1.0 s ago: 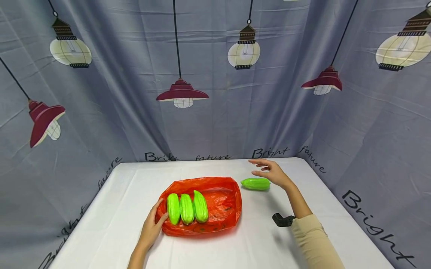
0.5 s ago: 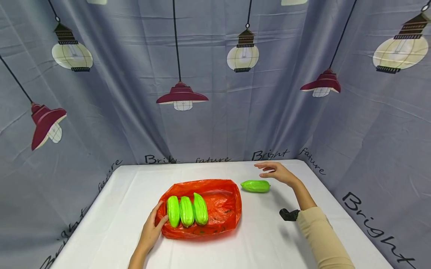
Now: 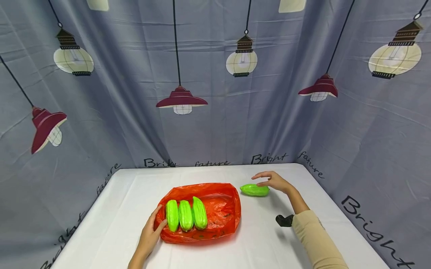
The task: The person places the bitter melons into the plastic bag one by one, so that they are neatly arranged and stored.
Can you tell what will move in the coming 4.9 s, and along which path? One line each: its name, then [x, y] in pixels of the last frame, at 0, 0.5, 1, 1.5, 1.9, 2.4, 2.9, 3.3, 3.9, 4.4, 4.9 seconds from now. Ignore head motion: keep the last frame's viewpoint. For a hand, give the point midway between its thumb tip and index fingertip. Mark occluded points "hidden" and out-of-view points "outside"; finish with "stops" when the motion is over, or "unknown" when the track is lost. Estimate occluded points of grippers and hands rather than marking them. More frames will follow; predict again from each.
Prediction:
green bitter melon: [255, 190] [255, 190] [255, 190] [255, 190] [256, 189] [255, 187] [252, 180] [245, 177] [230, 184] [217, 201] [213, 208]
right hand: [259, 183] [258, 187] [258, 190] [257, 192] [257, 191] [258, 188] [256, 186] [248, 184] [233, 191] [219, 207] [214, 213]

